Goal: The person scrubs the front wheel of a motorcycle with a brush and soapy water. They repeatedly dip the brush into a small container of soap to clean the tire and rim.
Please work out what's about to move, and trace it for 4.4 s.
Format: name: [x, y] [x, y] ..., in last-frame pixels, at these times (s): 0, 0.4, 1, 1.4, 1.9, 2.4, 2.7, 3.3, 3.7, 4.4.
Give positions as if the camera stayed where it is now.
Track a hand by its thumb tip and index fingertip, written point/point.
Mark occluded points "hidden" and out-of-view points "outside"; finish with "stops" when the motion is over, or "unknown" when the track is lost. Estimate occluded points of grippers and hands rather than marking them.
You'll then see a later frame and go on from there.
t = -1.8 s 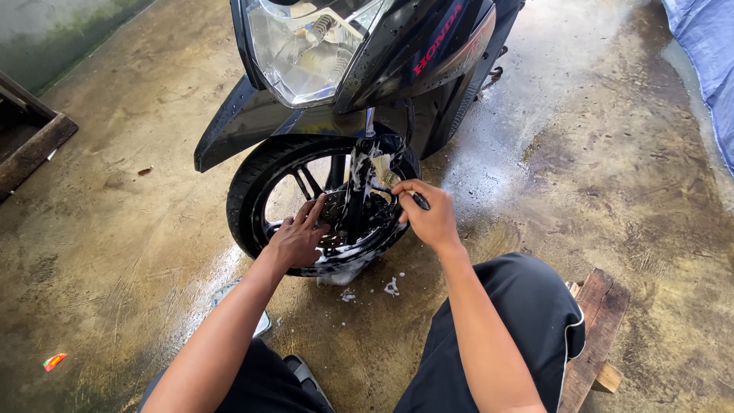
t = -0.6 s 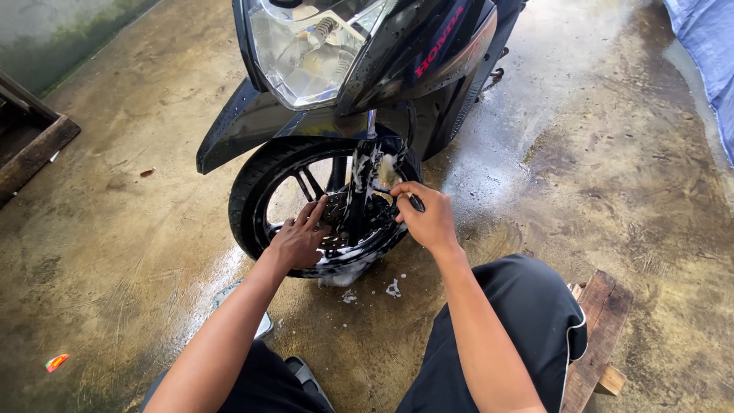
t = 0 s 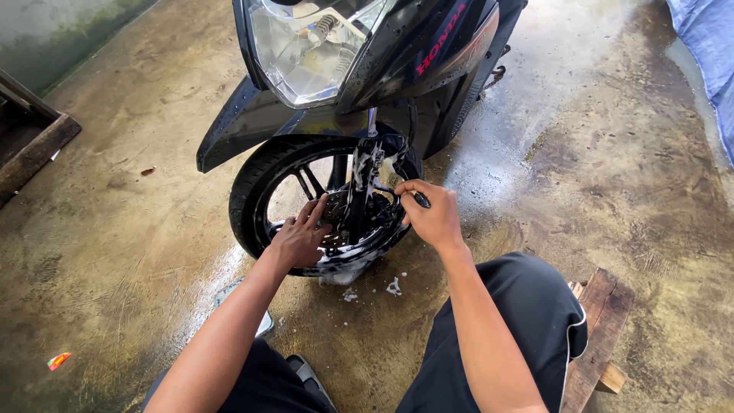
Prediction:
paintbrush with black handle: [403, 185] [391, 192] [391, 193] [391, 194] [393, 195] [384, 209] stops
right hand: [409, 195]/[396, 192] [394, 201]/[381, 195] [393, 206]/[381, 202] [394, 202]/[382, 197] [398, 205]/[385, 201] [389, 213]/[379, 212] [391, 211]/[380, 207] [393, 214]/[381, 211] [391, 208]/[377, 202] [392, 212]/[380, 209]

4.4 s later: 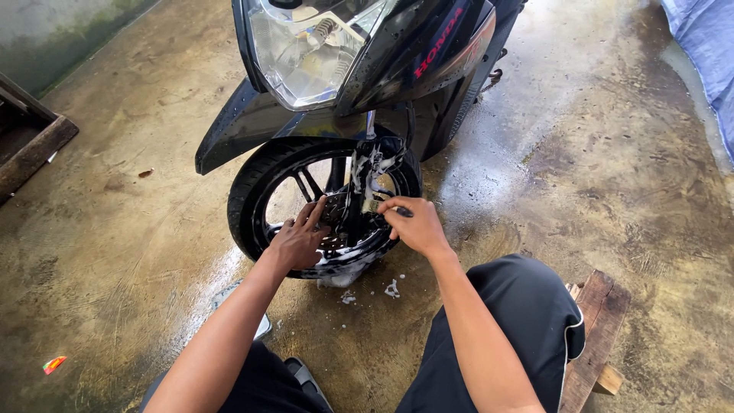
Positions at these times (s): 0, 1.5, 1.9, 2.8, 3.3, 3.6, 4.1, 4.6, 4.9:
paintbrush with black handle: [385, 208] [392, 191] [399, 184] [396, 189] stops
right hand: [390, 216]/[379, 212] [395, 199]/[382, 194] [407, 193]/[392, 186] [398, 196]/[385, 189] stops

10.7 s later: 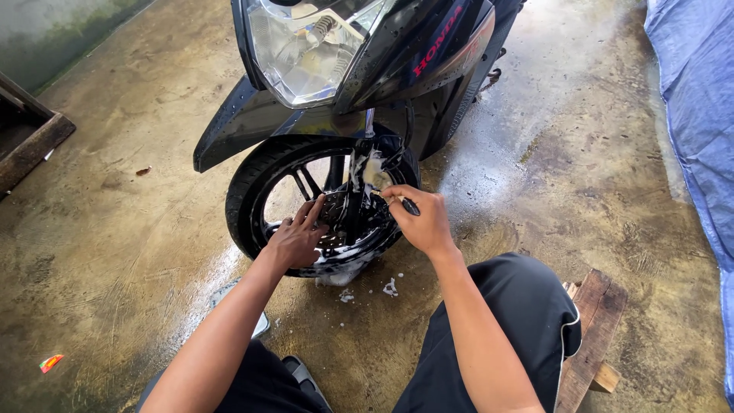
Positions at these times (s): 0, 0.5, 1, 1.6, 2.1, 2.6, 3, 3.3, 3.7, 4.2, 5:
right hand: [395, 197]/[384, 190] [402, 191]/[387, 185] [409, 191]/[396, 184] [398, 193]/[384, 187] stops

